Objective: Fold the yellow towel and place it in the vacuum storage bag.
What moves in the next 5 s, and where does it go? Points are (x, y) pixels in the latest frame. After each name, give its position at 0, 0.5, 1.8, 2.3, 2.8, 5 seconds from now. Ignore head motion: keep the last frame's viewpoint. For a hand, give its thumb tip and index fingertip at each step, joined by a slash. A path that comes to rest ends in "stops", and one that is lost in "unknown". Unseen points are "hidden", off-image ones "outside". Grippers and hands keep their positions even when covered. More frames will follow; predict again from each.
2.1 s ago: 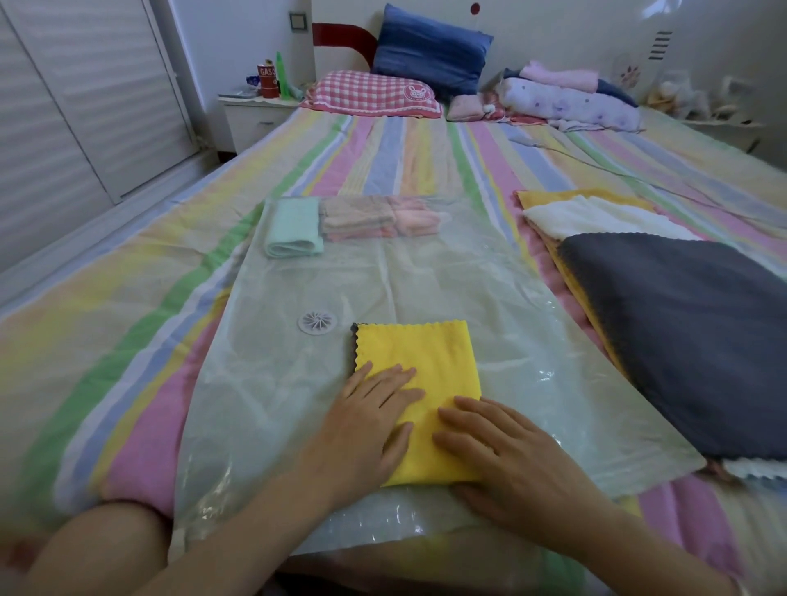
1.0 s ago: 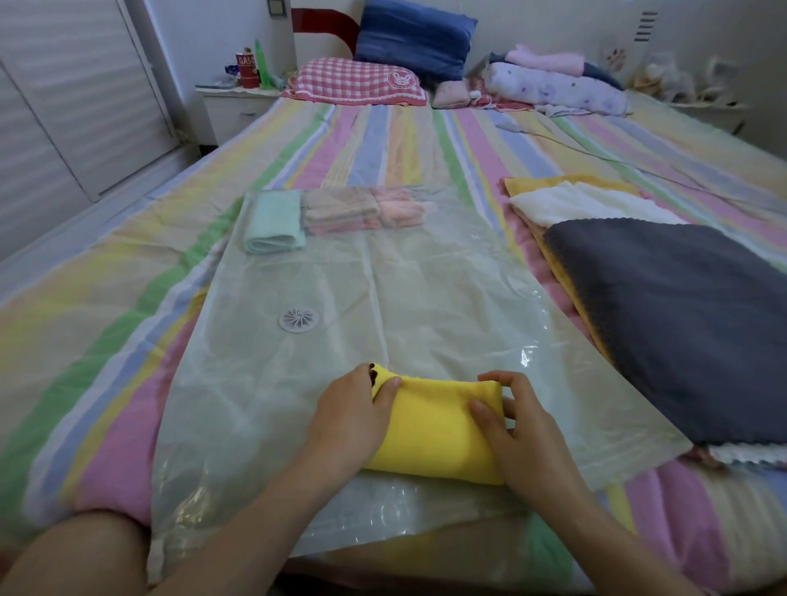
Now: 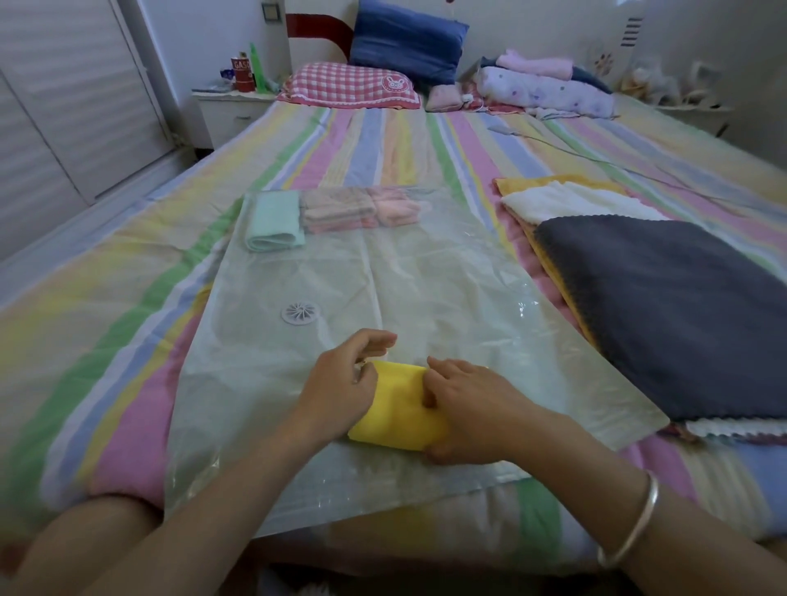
yellow towel: (416, 408) (465, 414) (467, 404) (457, 321) (450, 271) (422, 196)
clear vacuum storage bag: (378, 334) (378, 334) (384, 336) (386, 322) (394, 295) (364, 248)
left hand: (371, 369)/(399, 341) (425, 450)/(412, 428) (438, 382)/(437, 386) (443, 314)/(441, 327) (397, 219)/(403, 219) (421, 219)/(411, 241)
right hand: (421, 447)/(423, 388) (452, 451)/(471, 397) (454, 405)/(468, 377) unknown

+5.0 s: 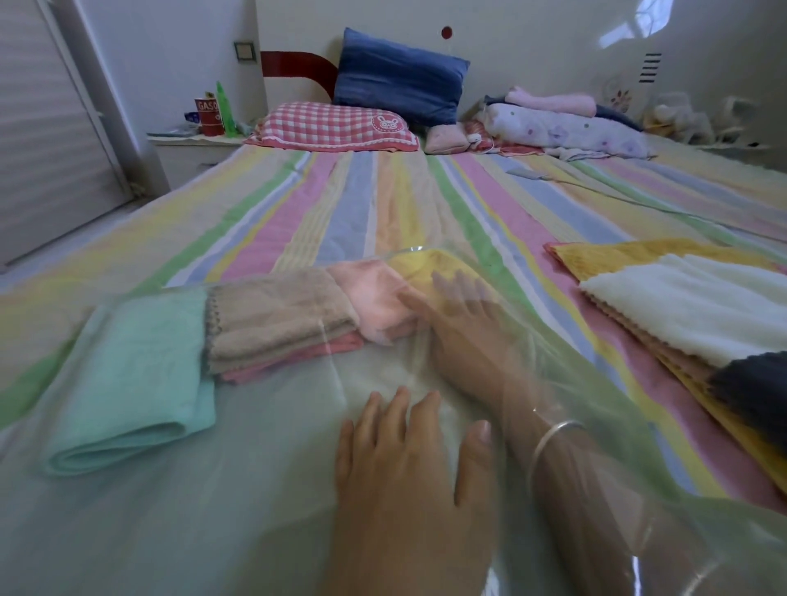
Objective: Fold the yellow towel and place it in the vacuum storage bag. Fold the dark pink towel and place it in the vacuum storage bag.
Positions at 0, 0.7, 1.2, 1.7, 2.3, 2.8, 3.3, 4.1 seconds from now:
yellow towel: (445, 280) (452, 290) (467, 303) stops
clear vacuum storage bag: (338, 473) outside stops
left hand: (495, 408)/(446, 406) (449, 421)/(421, 385) (500, 442)/(473, 329) outside unknown
right hand: (441, 328)/(412, 299) (414, 337)/(407, 328) unknown

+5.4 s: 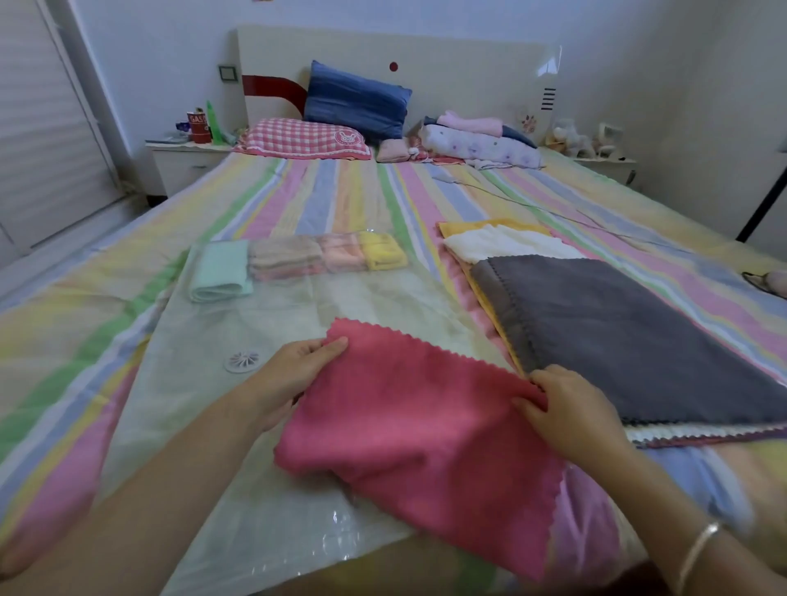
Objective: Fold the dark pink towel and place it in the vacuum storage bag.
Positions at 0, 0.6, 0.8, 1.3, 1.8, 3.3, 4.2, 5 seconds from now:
dark pink towel with gray back: (430, 436) (428, 465) (431, 461) (373, 414) (364, 409) (372, 434) (378, 439) (372, 428)
left hand: (347, 342)/(357, 355) (415, 343)/(427, 393) (396, 386)/(393, 393) (274, 338)/(263, 341) (263, 401)/(215, 446) (253, 444)/(225, 399) (257, 395)/(265, 366) (399, 413)/(398, 363)
right hand: (512, 392)/(532, 401) (495, 395)/(501, 393) (492, 386)/(498, 385) (429, 346)/(434, 344) (446, 395)/(469, 405) (477, 436)/(485, 447) (441, 356)/(448, 360) (445, 383)/(470, 404)

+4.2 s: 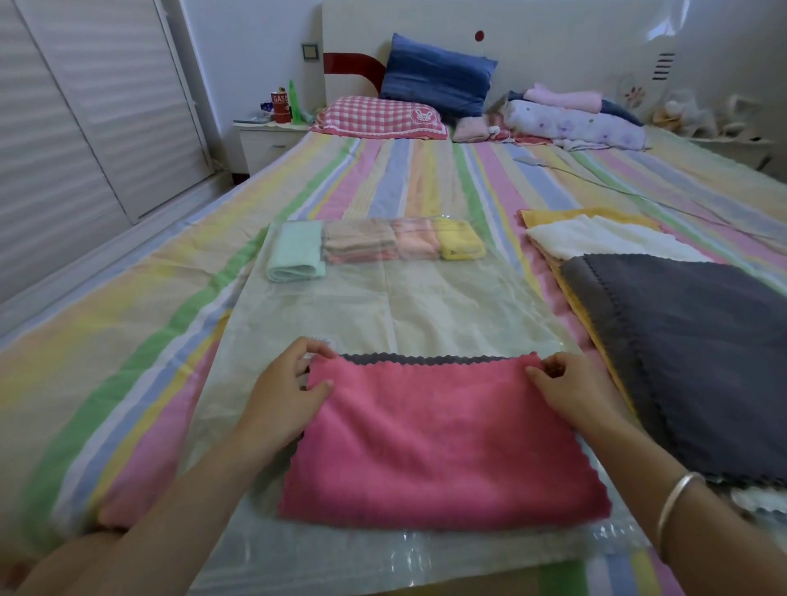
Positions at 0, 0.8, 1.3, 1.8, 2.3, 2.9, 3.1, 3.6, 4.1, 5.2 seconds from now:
dark pink towel with gray back: (440, 440) (437, 428) (461, 433) (419, 431) (427, 437) (446, 458) (461, 466) (441, 463) (417, 462) (437, 468)
left hand: (328, 385)/(338, 358) (480, 430)/(480, 371) (439, 396)/(470, 380) (397, 398)/(384, 388) (410, 473)/(431, 428) (444, 511)/(446, 452) (438, 456)/(424, 447) (405, 428)/(386, 451) (382, 431)/(362, 425) (385, 494)/(374, 489)
right hand: (525, 365)/(532, 370) (530, 398)/(558, 426) (467, 354)/(469, 344) (419, 408)/(408, 394) (437, 522)/(439, 457) (485, 439)/(489, 459) (477, 423)/(484, 445) (478, 436)/(479, 429) (443, 399)/(473, 408) (435, 509)/(445, 450)

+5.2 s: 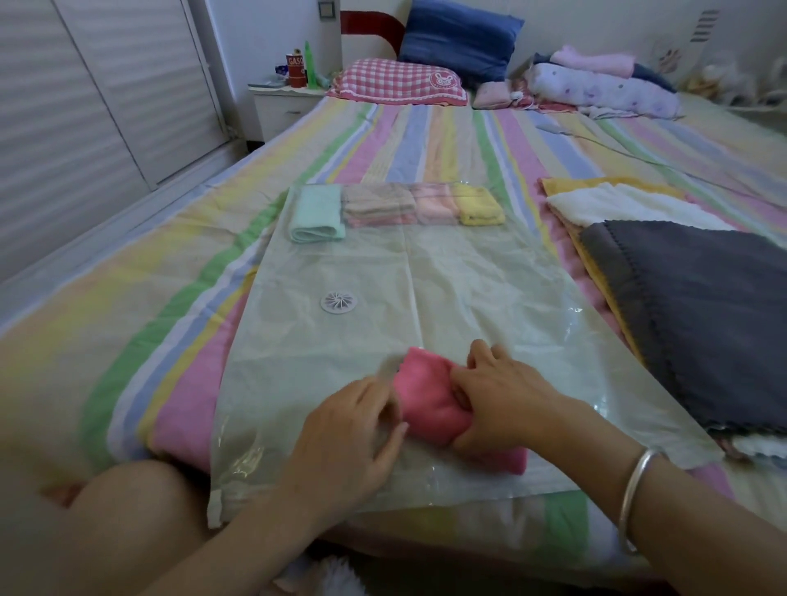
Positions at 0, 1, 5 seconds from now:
dark pink towel with gray back: (453, 409) (506, 450) (293, 169)
clear vacuum storage bag: (414, 329) (413, 334) (403, 253)
left hand: (406, 425)/(397, 420) (417, 441)/(412, 459) (291, 223)/(298, 204)
right hand: (450, 443)/(461, 393) (496, 485)/(521, 429) (304, 169)/(315, 186)

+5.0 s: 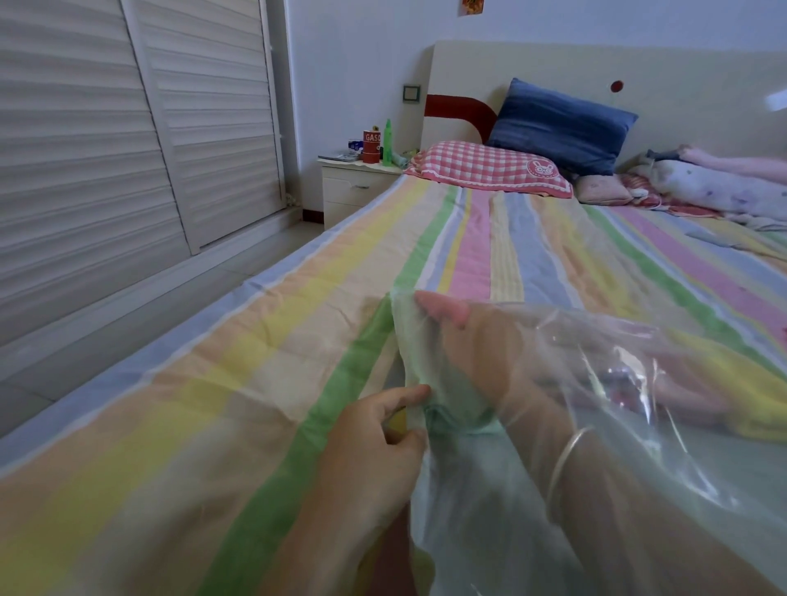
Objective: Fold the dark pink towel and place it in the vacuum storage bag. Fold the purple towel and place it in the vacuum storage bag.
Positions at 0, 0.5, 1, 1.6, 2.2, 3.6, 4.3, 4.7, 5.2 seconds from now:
dark pink towel with gray back: (453, 320) (448, 334) (445, 345) stops
clear vacuum storage bag: (615, 479) (583, 486) hidden hidden hidden hidden hidden hidden hidden
left hand: (421, 427)/(446, 390) (372, 437)/(390, 391) (581, 497)/(560, 388) unknown

